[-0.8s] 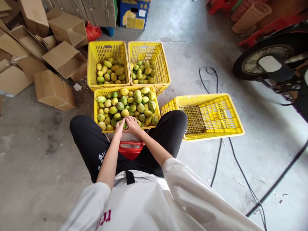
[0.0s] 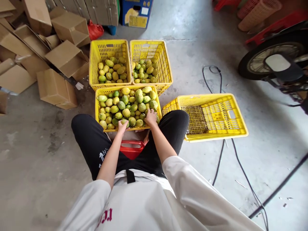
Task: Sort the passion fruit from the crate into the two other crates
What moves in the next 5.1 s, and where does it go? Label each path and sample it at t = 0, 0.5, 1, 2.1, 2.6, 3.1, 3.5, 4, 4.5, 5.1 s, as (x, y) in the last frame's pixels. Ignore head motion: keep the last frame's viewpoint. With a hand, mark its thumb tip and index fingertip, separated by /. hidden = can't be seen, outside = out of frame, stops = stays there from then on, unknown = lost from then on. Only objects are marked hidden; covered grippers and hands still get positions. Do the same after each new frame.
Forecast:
bright yellow passion fruit: hidden hidden (135, 118) (140, 119) (142, 122) (141, 117) (140, 120) (142, 122) (140, 119) (140, 118)
right hand: (146, 117)/(147, 109) (144, 117)/(150, 113) (132, 112)/(134, 114) (143, 112)/(138, 115) (139, 117)/(141, 116) (144, 113)/(141, 111) (140, 115)/(139, 114) (141, 114)/(140, 114) stops

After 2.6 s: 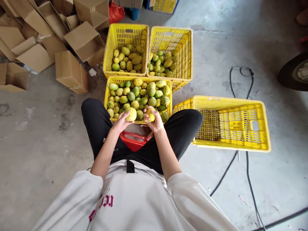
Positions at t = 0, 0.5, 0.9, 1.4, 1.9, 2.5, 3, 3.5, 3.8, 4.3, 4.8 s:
left hand: (131, 109)/(131, 110) (125, 108)/(130, 106) (125, 108)/(130, 107) (128, 108)/(129, 109) (124, 107)/(131, 105) (126, 109)/(130, 105) (125, 107)/(131, 107) (127, 107)/(128, 106) (124, 109)/(129, 108) (125, 106)/(128, 106) (124, 108)/(129, 102)
right hand: (148, 109)/(150, 108) (154, 106)/(151, 104) (150, 107)/(148, 106) (150, 107)/(149, 106) (151, 107)/(150, 104) (152, 106)/(149, 105) (146, 108)/(145, 106) (146, 106)/(147, 107) (150, 106)/(147, 106) (150, 106)/(150, 105) (153, 106)/(150, 104)

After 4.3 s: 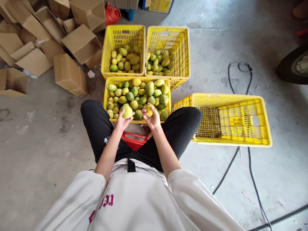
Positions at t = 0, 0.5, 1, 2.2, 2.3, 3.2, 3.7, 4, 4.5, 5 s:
left hand: (124, 106)/(127, 106) (123, 109)/(128, 102) (118, 107)/(126, 104) (128, 109)/(130, 106) (130, 109)/(131, 107) (126, 108)/(129, 104) stops

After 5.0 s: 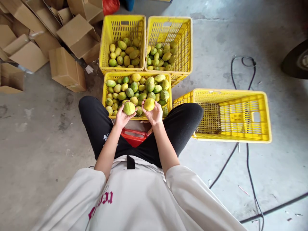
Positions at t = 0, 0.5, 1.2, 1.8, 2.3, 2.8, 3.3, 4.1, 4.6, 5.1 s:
bright yellow passion fruit: (149, 104) (149, 105) (148, 106) (146, 110) (147, 104) stops
right hand: (153, 100)/(150, 99) (152, 100)/(148, 100) (151, 101)/(150, 100) (144, 103)/(145, 103) (151, 100)/(148, 98) (147, 101)/(147, 101) (148, 100)/(147, 100) (146, 101)/(146, 101) (151, 101)/(149, 99) (152, 101)/(150, 99)

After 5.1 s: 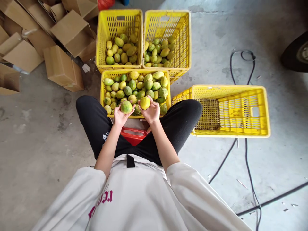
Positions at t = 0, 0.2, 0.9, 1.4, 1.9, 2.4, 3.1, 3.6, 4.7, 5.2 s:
left hand: (121, 104)/(125, 99) (121, 103)/(126, 101) (121, 103)/(124, 99) (120, 102)/(126, 102) (120, 102)/(122, 102) (121, 102)/(125, 102) (127, 106)/(129, 101) (121, 104)/(125, 101) (125, 102)/(125, 103) (121, 103)/(124, 99)
right hand: (150, 99)/(149, 97) (150, 98)/(149, 96) (146, 99)/(148, 92) (140, 104)/(144, 98) (149, 99)/(148, 93) (143, 102)/(146, 96) (144, 99)/(145, 96) (144, 99)/(145, 92) (141, 102)/(141, 98) (143, 100)/(144, 97)

